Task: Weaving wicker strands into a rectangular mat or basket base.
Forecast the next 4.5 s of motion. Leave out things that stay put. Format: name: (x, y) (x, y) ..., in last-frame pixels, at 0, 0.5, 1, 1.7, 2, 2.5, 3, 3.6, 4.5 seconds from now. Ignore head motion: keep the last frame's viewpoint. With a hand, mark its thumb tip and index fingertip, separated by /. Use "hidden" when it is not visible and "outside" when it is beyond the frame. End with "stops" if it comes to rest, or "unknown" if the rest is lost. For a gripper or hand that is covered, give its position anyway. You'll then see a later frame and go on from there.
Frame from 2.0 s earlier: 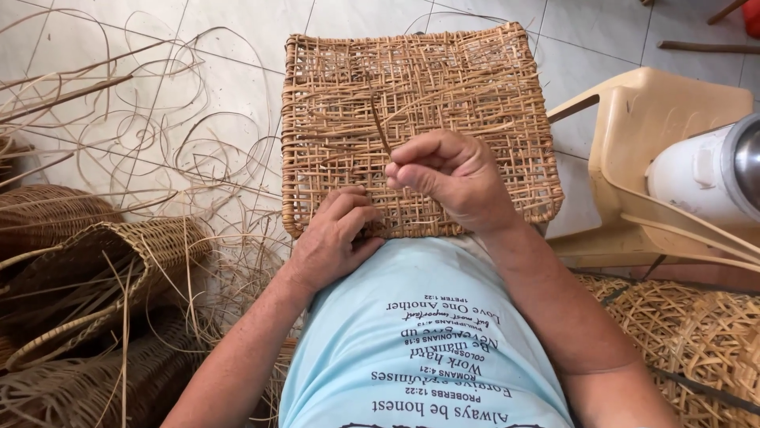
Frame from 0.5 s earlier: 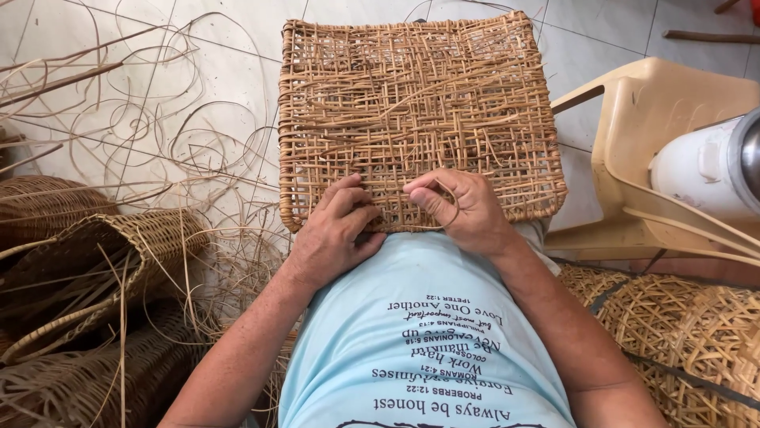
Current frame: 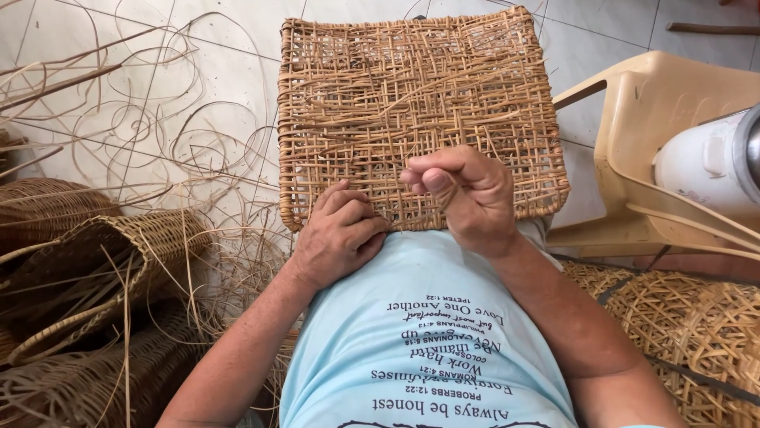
thin wicker strand: (451, 181) (459, 175) (453, 183) (435, 185) (439, 186) (443, 187) (443, 185) (447, 192) (440, 233)
left hand: (389, 227)/(385, 226) (387, 228)/(382, 206) (385, 233)/(384, 198) (384, 235)/(382, 197) (385, 233)/(382, 207) (384, 232)/(380, 203) (384, 233)/(380, 206) (382, 237)/(381, 197) (383, 236)/(382, 195)
right hand: (424, 169)/(412, 164) (446, 147)/(428, 145) (433, 159)/(418, 156) (401, 176)/(401, 189) (404, 176)/(402, 190) (407, 173)/(406, 186) (408, 174)/(406, 189) (407, 179)/(406, 193) (399, 210)/(399, 208)

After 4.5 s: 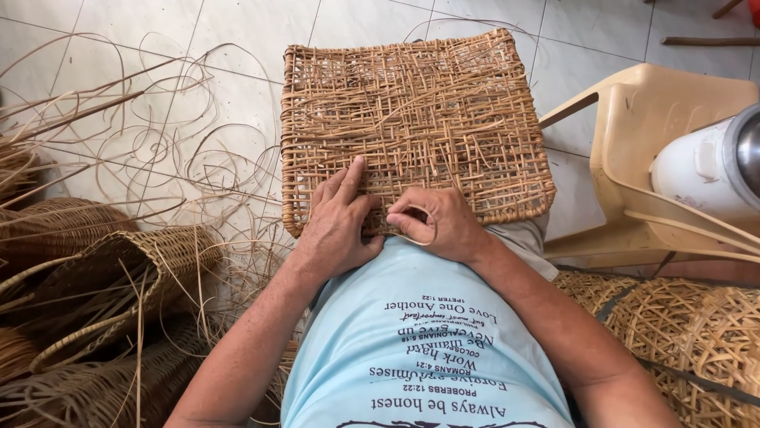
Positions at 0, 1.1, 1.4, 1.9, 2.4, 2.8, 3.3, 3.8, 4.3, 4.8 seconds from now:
thin wicker strand: (430, 235) (421, 248) (426, 240) (427, 238) (424, 245) (424, 245) (424, 249) (424, 251) (415, 253) (415, 249)
right hand: (391, 215)/(391, 212) (390, 228)/(396, 232) (387, 223)/(391, 226) (388, 215)/(395, 214) (386, 224)/(394, 225) (390, 227)/(398, 230) (389, 227)/(401, 230) (390, 230)/(407, 233) (388, 228)/(400, 229) (382, 224)/(394, 225)

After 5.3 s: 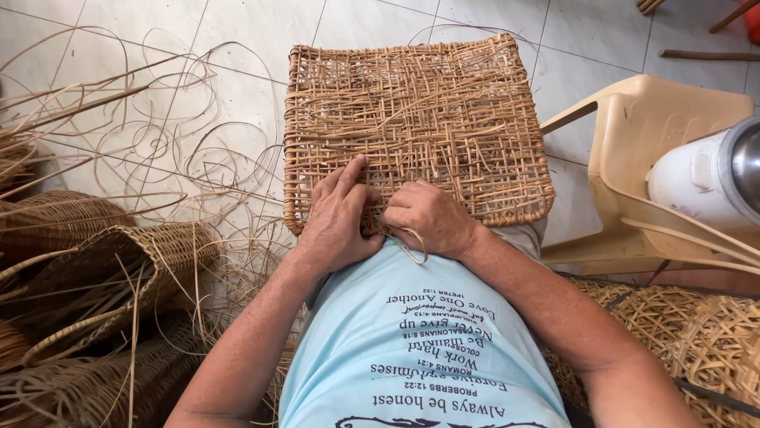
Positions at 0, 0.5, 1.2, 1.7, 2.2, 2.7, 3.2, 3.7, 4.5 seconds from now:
thin wicker strand: (423, 252) (425, 252) (426, 252) (427, 251) (426, 252) (433, 252) (424, 250) (439, 241) (429, 233)

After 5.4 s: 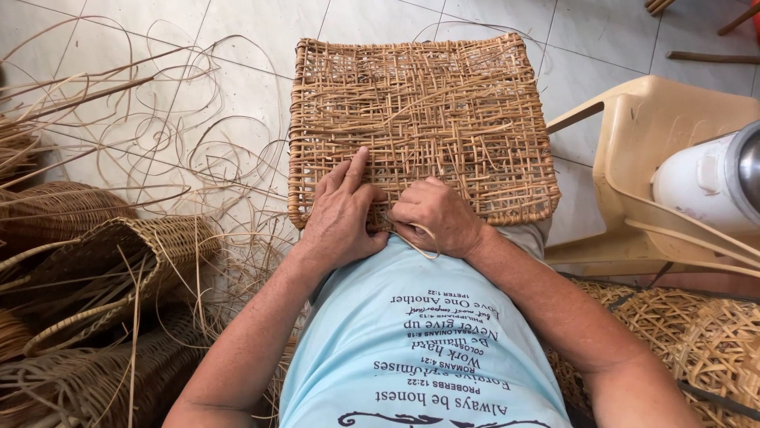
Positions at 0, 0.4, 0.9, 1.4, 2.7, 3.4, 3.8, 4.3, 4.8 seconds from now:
thin wicker strand: (432, 243) (438, 235) (430, 250) (422, 248) (427, 226) (387, 168) (390, 164) (407, 186) (384, 175)
left hand: (383, 238)/(382, 198) (382, 237)/(381, 199) (383, 239)/(382, 200) (381, 237)/(380, 196) (381, 236)/(372, 163) (382, 238)/(373, 161) (382, 239)/(377, 191) (383, 237)/(387, 181) (384, 239)/(390, 207)
right hand: (389, 217)/(405, 222) (393, 218)/(394, 217) (398, 228)/(409, 231) (391, 229)/(399, 224) (380, 199)/(379, 187) (391, 145)/(401, 148) (402, 133)/(394, 133) (387, 171)/(386, 176) (380, 154)/(395, 165)

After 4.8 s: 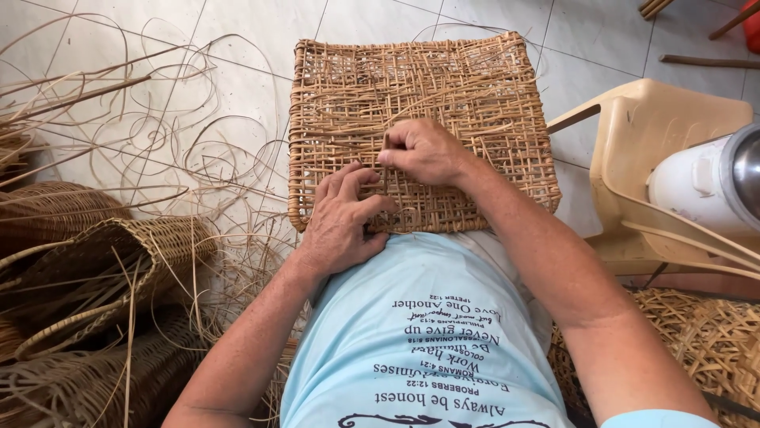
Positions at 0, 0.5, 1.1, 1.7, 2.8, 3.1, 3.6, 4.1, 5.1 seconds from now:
thin wicker strand: (386, 176) (395, 104) (379, 121) (367, 152) (402, 138) (410, 132) (411, 125) (393, 134) (421, 110)
left hand: (385, 240)/(392, 208) (384, 234)/(390, 207) (386, 239)/(384, 212) (384, 238)/(388, 219) (383, 213)/(381, 202) (367, 213)/(376, 193) (373, 210)/(378, 201) (374, 209)/(378, 204) (375, 223)/(383, 217)
right hand: (383, 155)/(398, 166) (401, 46)/(428, 61) (376, 149)/(370, 147) (376, 151)/(398, 161) (393, 145)/(403, 169) (400, 135)/(405, 159) (399, 130)/(395, 134) (385, 158)/(391, 172) (400, 140)/(398, 152)

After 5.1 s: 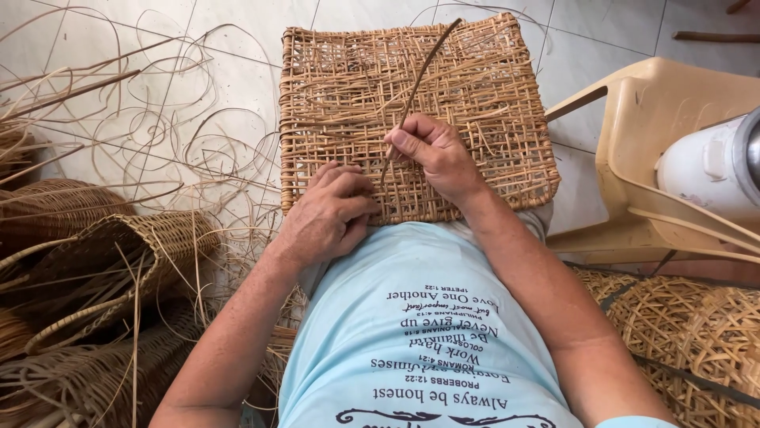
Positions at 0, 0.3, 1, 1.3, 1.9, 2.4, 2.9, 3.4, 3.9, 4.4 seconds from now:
left hand: (369, 215)/(376, 209) (339, 172)/(348, 150) (358, 192)/(349, 190) (325, 144)/(335, 135) (369, 199)/(367, 191) (370, 177)/(376, 172) (374, 173)/(373, 170) (368, 173)/(373, 170) (370, 171)/(367, 169) (364, 167)/(357, 170)

